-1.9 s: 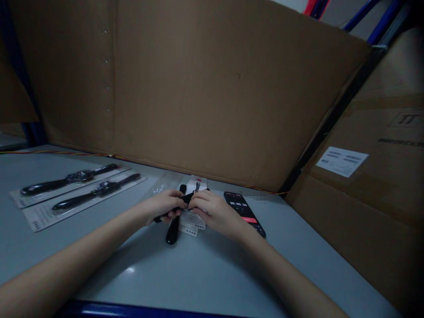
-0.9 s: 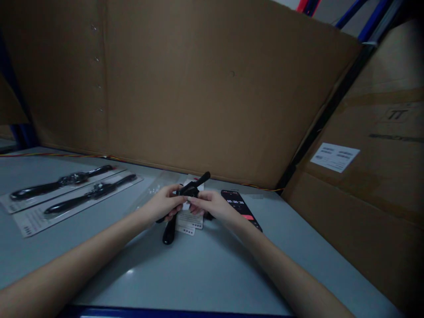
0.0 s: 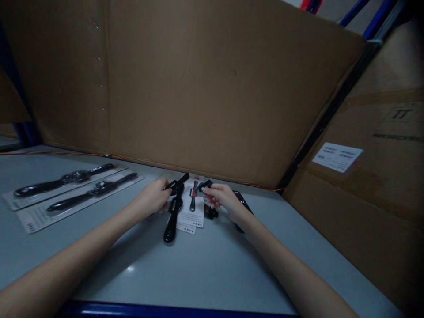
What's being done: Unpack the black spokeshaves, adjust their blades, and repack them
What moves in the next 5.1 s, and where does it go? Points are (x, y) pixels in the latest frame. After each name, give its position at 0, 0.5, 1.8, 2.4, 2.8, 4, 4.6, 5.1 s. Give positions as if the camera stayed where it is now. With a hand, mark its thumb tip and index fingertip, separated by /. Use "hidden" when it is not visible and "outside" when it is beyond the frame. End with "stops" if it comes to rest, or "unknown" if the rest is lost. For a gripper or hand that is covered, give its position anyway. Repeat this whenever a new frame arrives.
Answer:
black spokeshave: (173, 187) (166, 211) (161, 206) stops
black spokeshave: (97, 191) (97, 191) (93, 191) hidden hidden (184, 183) (187, 174) (195, 173)
printed white backing card: (82, 203) (82, 203) (83, 203) hidden hidden (175, 175) (169, 168) (167, 166)
clear plastic blister: (95, 193) (95, 193) (90, 194) hidden hidden (180, 183) (184, 174) (190, 173)
spokeshave blade with black cap: (203, 187) (209, 196) (211, 209) stops
left hand: (173, 191)/(172, 194) (172, 202)/(166, 210) (115, 189)/(97, 183) unknown
right hand: (202, 189)/(207, 197) (209, 196)/(213, 203) (208, 188)/(216, 198) (207, 190)/(214, 198) (202, 189)/(202, 194) (221, 172)/(219, 175) (217, 177)/(219, 175) (221, 176)/(220, 175)

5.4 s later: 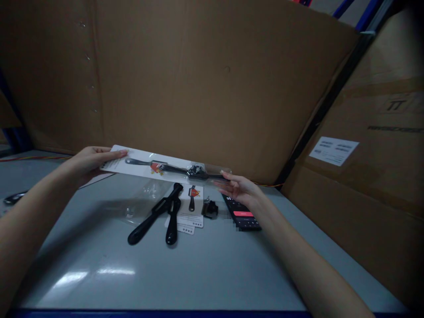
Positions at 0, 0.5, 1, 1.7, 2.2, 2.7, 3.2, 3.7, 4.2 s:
black spokeshave: (195, 172) (217, 161) (214, 158) (203, 165) (173, 206) (142, 183) (118, 166) (129, 172) (135, 177)
printed white backing card: (152, 165) (113, 146) (160, 168) (188, 206) stops
clear plastic blister: (191, 171) (210, 160) (210, 156) (206, 161) (170, 185) (154, 195) (143, 193) (129, 192) (129, 192)
left hand: (129, 155)/(127, 158) (84, 148)/(83, 148) (142, 170)/(145, 162) (161, 169)/(167, 162) (181, 195)/(189, 202) unknown
right hand: (224, 175)/(222, 173) (242, 167)/(241, 165) (241, 165)/(242, 162) (233, 166)/(233, 164) (215, 174)/(211, 172) (196, 163)/(197, 165) (165, 163)/(168, 159) (150, 194)/(153, 180) (153, 179)/(151, 171)

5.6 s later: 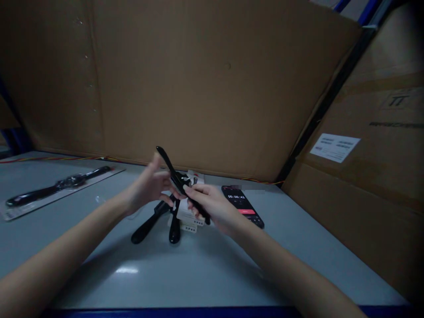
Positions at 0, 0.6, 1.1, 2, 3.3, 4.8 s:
black spokeshave: (181, 185) (175, 204) (175, 202) (172, 207) (174, 202) (175, 207)
left hand: (170, 162)/(185, 188) (190, 188)/(191, 196) (185, 186)/(180, 196) (184, 191)/(180, 199) (181, 190)/(183, 190) (183, 195)/(185, 197)
right hand: (184, 188)/(186, 199) (177, 200)/(188, 216) (183, 196)/(180, 215) (183, 205)/(183, 204) (196, 196)/(184, 197) (196, 198)/(183, 204)

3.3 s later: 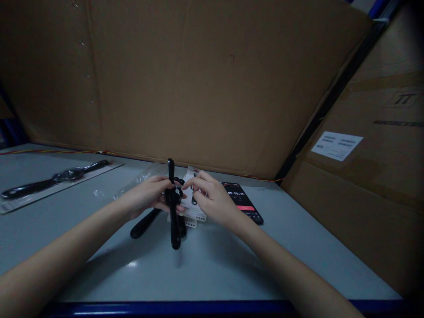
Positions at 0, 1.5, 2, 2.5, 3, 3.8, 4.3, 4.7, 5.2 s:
black spokeshave: (174, 197) (173, 202) (172, 203) (172, 204) (172, 204) (175, 206) (176, 202) (178, 200) (181, 206)
spokeshave blade with black cap: (177, 195) (178, 201) (178, 202) (178, 204) (178, 204) (179, 203) (178, 198) (181, 195) (187, 199)
small metal thumbscrew: (180, 192) (181, 197) (180, 197) (180, 199) (179, 198) (195, 181) (210, 193) hidden hidden
left hand: (181, 186)/(183, 185) (183, 190)/(185, 192) (183, 191)/(185, 193) (184, 191)/(186, 195) (183, 192)/(185, 191) (184, 194)/(185, 193) (181, 189)/(182, 189) (183, 190)/(187, 187) (191, 193)/(192, 191)
right hand: (196, 192)/(184, 193) (196, 193)/(183, 199) (194, 196)/(182, 202) (190, 199)/(179, 202) (186, 201)/(181, 196) (199, 182)/(198, 181) (211, 193)/(215, 195) (189, 190)/(192, 198) (184, 200)/(199, 206)

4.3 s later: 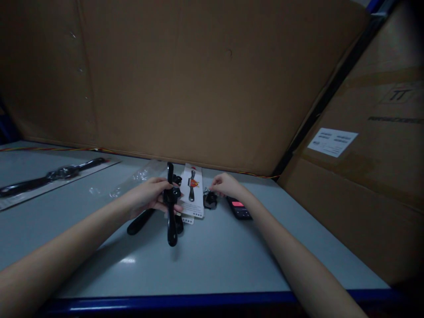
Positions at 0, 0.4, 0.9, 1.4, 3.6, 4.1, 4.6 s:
black spokeshave: (172, 197) (174, 195) (176, 200) (154, 190) (147, 196) stops
printed white backing card: (53, 185) (53, 185) (53, 185) (53, 185) hidden hidden (185, 167)
spokeshave blade with black cap: (175, 194) (179, 192) (184, 195) (210, 192) stops
left hand: (178, 186)/(179, 186) (180, 186)/(184, 184) (188, 189)/(189, 187) (165, 177)/(163, 174) unknown
right hand: (209, 190)/(212, 191) (186, 186)/(189, 194) (181, 197)/(196, 202) (210, 190)/(218, 197) (208, 185)/(215, 192) (207, 180)/(211, 185) (206, 165)/(202, 169)

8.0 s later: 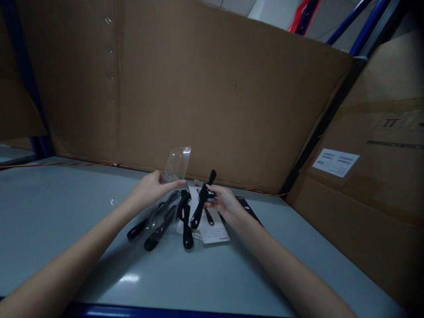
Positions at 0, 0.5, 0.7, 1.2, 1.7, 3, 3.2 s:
black spokeshave: (205, 196) (206, 205) (204, 204) (205, 198) (197, 193) (198, 194) (199, 196)
clear plastic blister: (170, 187) (153, 221) (154, 234) (154, 234) hidden hidden hidden
left hand: (180, 183)/(169, 186) (182, 194)/(164, 186) (188, 188)/(183, 186) (213, 213)/(209, 189) (197, 205)/(202, 193) (202, 198)/(203, 197) (203, 198)/(203, 199)
right hand: (207, 188)/(206, 189) (206, 194)/(205, 196) (204, 198)/(201, 196) (206, 192)/(201, 186) (206, 188)/(207, 199) (208, 199)/(203, 198) (213, 198)/(204, 198)

